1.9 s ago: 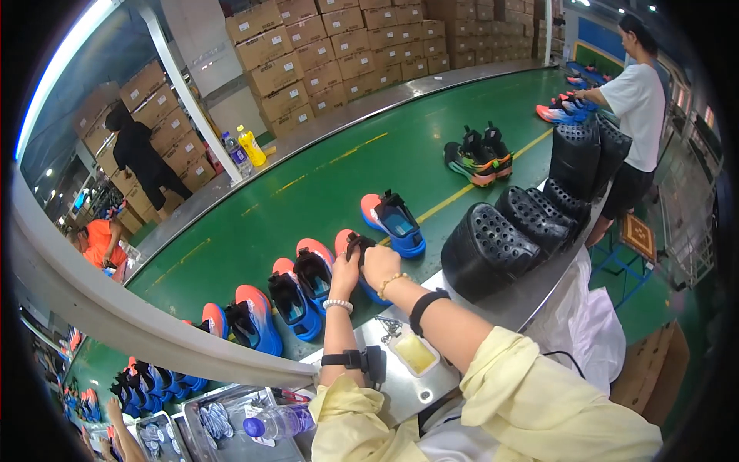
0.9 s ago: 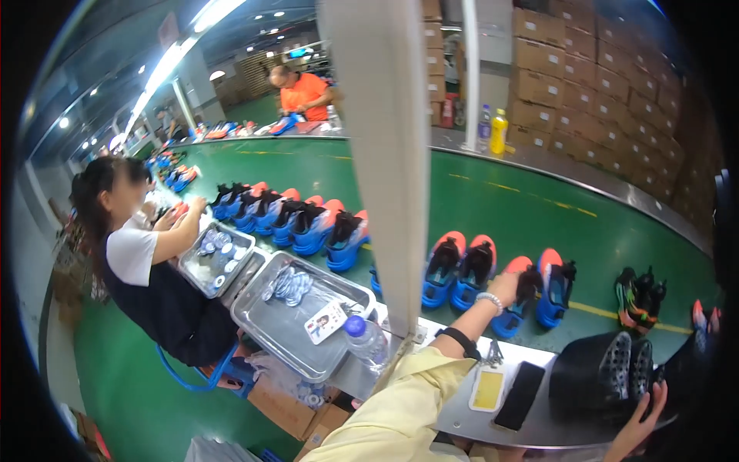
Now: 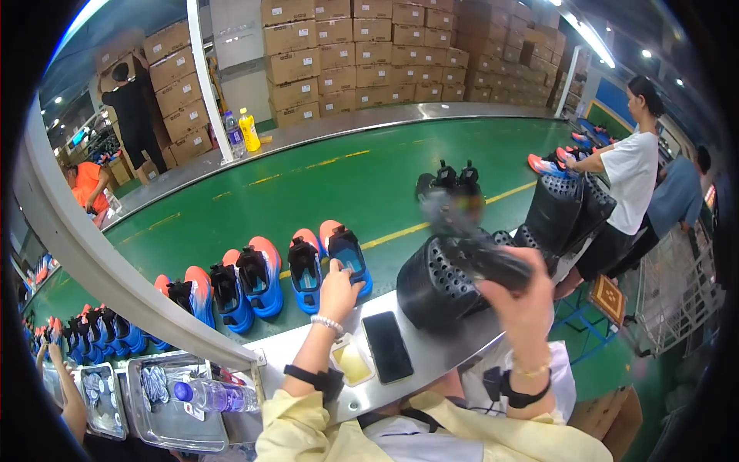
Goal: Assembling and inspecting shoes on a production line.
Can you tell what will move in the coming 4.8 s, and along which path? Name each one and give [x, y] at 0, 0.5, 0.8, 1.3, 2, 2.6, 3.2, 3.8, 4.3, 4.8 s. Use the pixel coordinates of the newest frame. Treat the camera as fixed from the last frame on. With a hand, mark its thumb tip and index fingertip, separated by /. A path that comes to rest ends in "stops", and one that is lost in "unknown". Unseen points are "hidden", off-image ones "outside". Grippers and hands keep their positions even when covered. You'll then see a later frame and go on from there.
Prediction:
blue and coral sneaker: [345, 258] [335, 264] [334, 262] [326, 260] hidden hidden [279, 263] stops
black sneaker with orange and green sole: [436, 189] [436, 189] [436, 189] [436, 189] [436, 189] [423, 192] [340, 243] [335, 258] [326, 254] [325, 257]
black sneaker with orange and green sole: [468, 188] [468, 188] [468, 188] [468, 188] [468, 188] [458, 193] [377, 238] [361, 245] stops
black perforated shoe insert: [482, 256] [332, 248] [332, 246] hidden hidden hidden hidden hidden hidden hidden
black perforated shoe insert: [450, 273] [450, 273] [450, 273] [450, 273] [454, 270] [457, 259] [443, 263] [360, 264] [334, 253] hidden
left hand: [362, 284]/[350, 273] [348, 288]/[341, 276] [349, 288]/[342, 275] [342, 293]/[332, 278] [384, 223]/[384, 197] [452, 216]/[440, 211] [383, 272]/[371, 259] [328, 243]/[319, 236] [321, 240]/[317, 249] [315, 245]/[317, 239]
right hand: [475, 284]/[499, 251] [337, 268]/[350, 250] [338, 259]/[348, 248] [331, 255]/[333, 255] [467, 295]/[481, 275] [467, 289]/[473, 276] [450, 290]/[480, 286] [354, 263]/[390, 250] [327, 260]/[339, 256] [319, 261]/[326, 260]

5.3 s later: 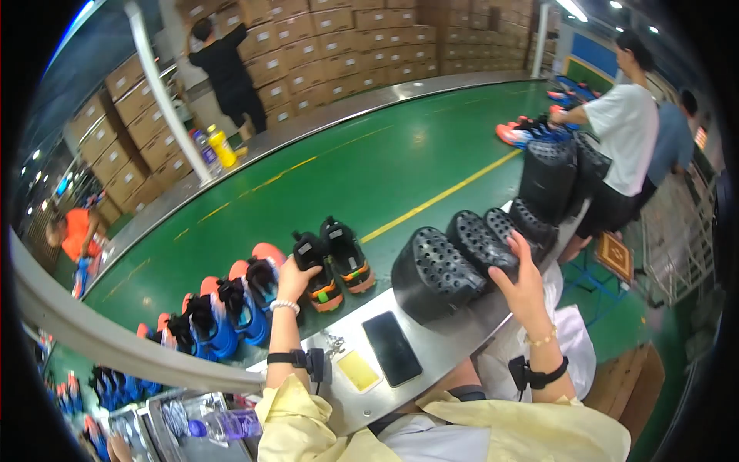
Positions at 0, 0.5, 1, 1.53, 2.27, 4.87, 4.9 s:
black sneaker with orange and green sole: [348, 255] [348, 255] [335, 261] [328, 261] [318, 258] [340, 264] [340, 264]
black perforated shoe insert: [483, 244] [487, 247] [335, 250] [330, 251] hidden hidden hidden
left hand: [317, 269]/[307, 255] [308, 278]/[303, 264] [349, 288]/[338, 272] [349, 290]/[340, 279] [342, 290]/[329, 281] [293, 448]/[283, 444] [305, 440]/[294, 435]
right hand: [493, 270]/[515, 234] [492, 281]/[516, 245] [336, 259]/[349, 246] [335, 262]/[341, 255] [331, 262]/[329, 249] [290, 435]/[271, 428] [297, 420]/[279, 423]

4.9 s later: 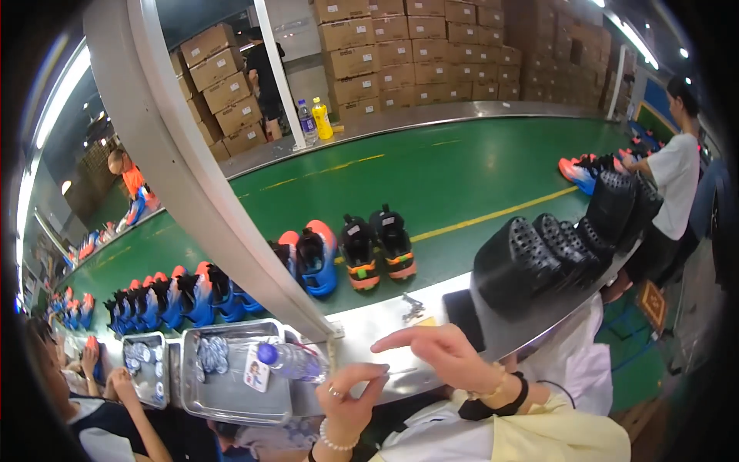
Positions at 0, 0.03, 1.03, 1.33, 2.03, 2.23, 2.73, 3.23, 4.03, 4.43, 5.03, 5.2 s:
black sneaker with orange and green sole: [359, 252] [359, 252] [391, 244] [382, 254] stops
small round blue and white tag: hidden hidden hidden hidden hidden hidden hidden [409, 292] [394, 292] [388, 290] [381, 290] [376, 287]
left hand: [379, 380]/[376, 370] [395, 372]/[390, 363] [417, 265]/[403, 259] [410, 274]/[400, 258] [398, 273]/[399, 273] [396, 270]/[399, 272] [385, 267]/[388, 268] [384, 278]/[386, 280] [388, 292]/[387, 289] [382, 293]/[382, 290] [375, 294]/[374, 292] [369, 292]/[367, 290]
right hand: [411, 346]/[385, 343] [423, 331]/[395, 339] [472, 290]/[475, 299] [442, 268]/[442, 274] [418, 270]/[423, 275] [413, 271]/[417, 275] [405, 275]/[410, 279] [403, 273]/[405, 266] [392, 283]/[391, 278] [390, 277]/[392, 275] [380, 281]/[383, 278] [381, 278]/[382, 280]

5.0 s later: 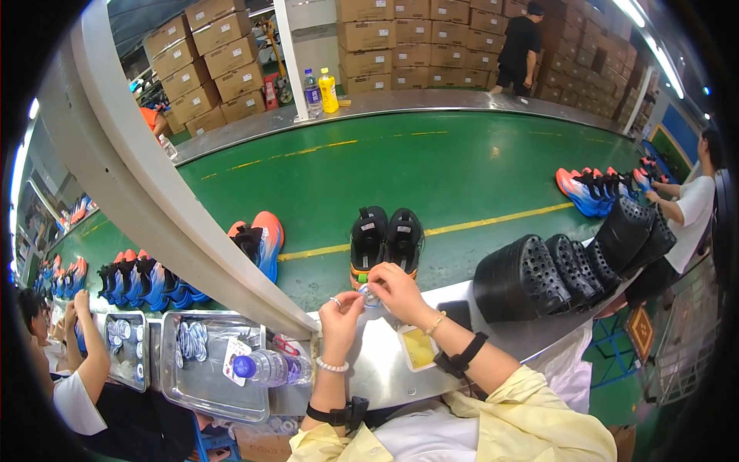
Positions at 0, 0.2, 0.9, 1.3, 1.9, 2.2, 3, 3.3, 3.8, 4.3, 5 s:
black sneaker with orange and green sole: [368, 245] [368, 245] [368, 245] [368, 245] [368, 245] [368, 245] [368, 245] [311, 245] [317, 234] [312, 258] [312, 258]
black sneaker with orange and green sole: [404, 241] [404, 241] [404, 241] [404, 241] [404, 241] [404, 241] [404, 241] [404, 241] [345, 233] [353, 257] [353, 257]
small round blue and white tag: [369, 296] [364, 291] [357, 292] [352, 291] [344, 289] [340, 287] [331, 291] hidden hidden hidden hidden
left hand: [362, 298]/[361, 296] [356, 296]/[354, 294] [353, 293]/[351, 290] [352, 290]/[352, 288] [345, 291]/[342, 288] [342, 295]/[340, 291] [332, 297]/[328, 294] [355, 296]/[336, 278] [369, 266]/[352, 253] [403, 269]/[395, 254] [431, 339]/[448, 315]
right hand: [370, 286]/[373, 283] [370, 281]/[371, 283] [356, 281]/[357, 284] [352, 284]/[352, 285] [348, 282]/[347, 286] [413, 298]/[392, 303] unknown

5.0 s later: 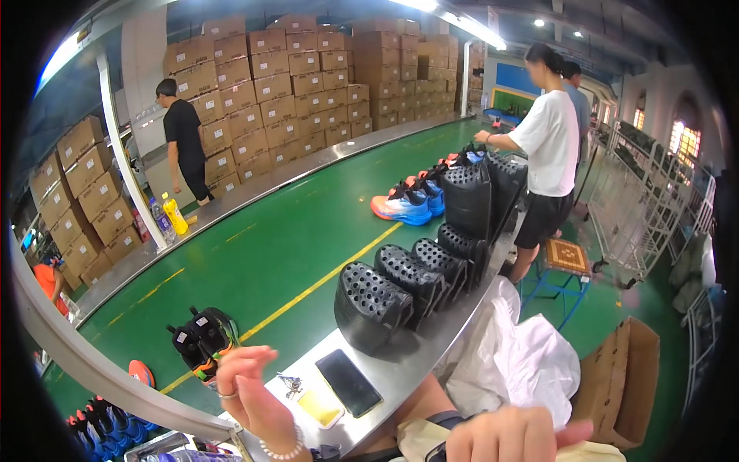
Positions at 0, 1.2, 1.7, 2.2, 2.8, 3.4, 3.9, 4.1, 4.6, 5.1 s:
left hand: [240, 380]/[250, 358] outside/[420, 452] unknown
right hand: [604, 424]/outside [602, 379]/[541, 444] [579, 350]/[531, 409] [539, 330]/[478, 360] [512, 340]/[405, 335] unknown

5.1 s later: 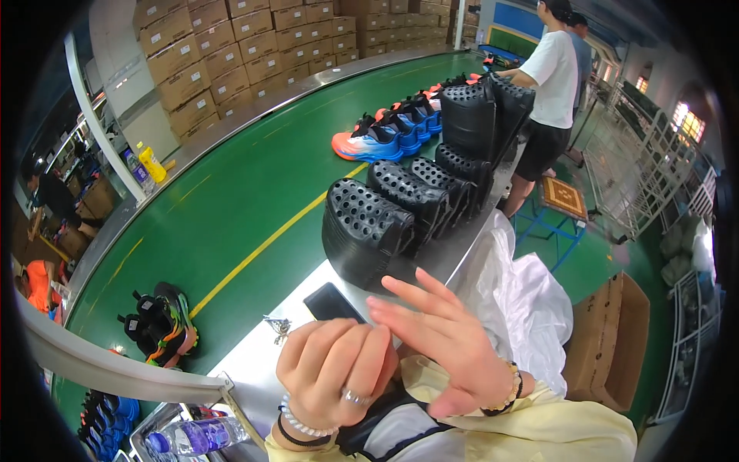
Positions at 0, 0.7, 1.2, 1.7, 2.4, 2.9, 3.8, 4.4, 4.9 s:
left hand: [369, 337]/[385, 335] [380, 332]/[383, 326] [391, 332]/[392, 312] [393, 326]/[393, 311] [395, 326]/[396, 316] [389, 332]/[386, 322] [380, 338]/[370, 327] [380, 351]/[369, 338] [378, 357]/[368, 341]
right hand: [410, 423]/[386, 310] [456, 366]/[384, 314] [401, 359]/[401, 314] [403, 347]/[402, 314] [411, 373]/[403, 307] [382, 381]/[399, 317] [450, 410]/[366, 299] [421, 427]/[360, 316] [404, 430]/[357, 323]

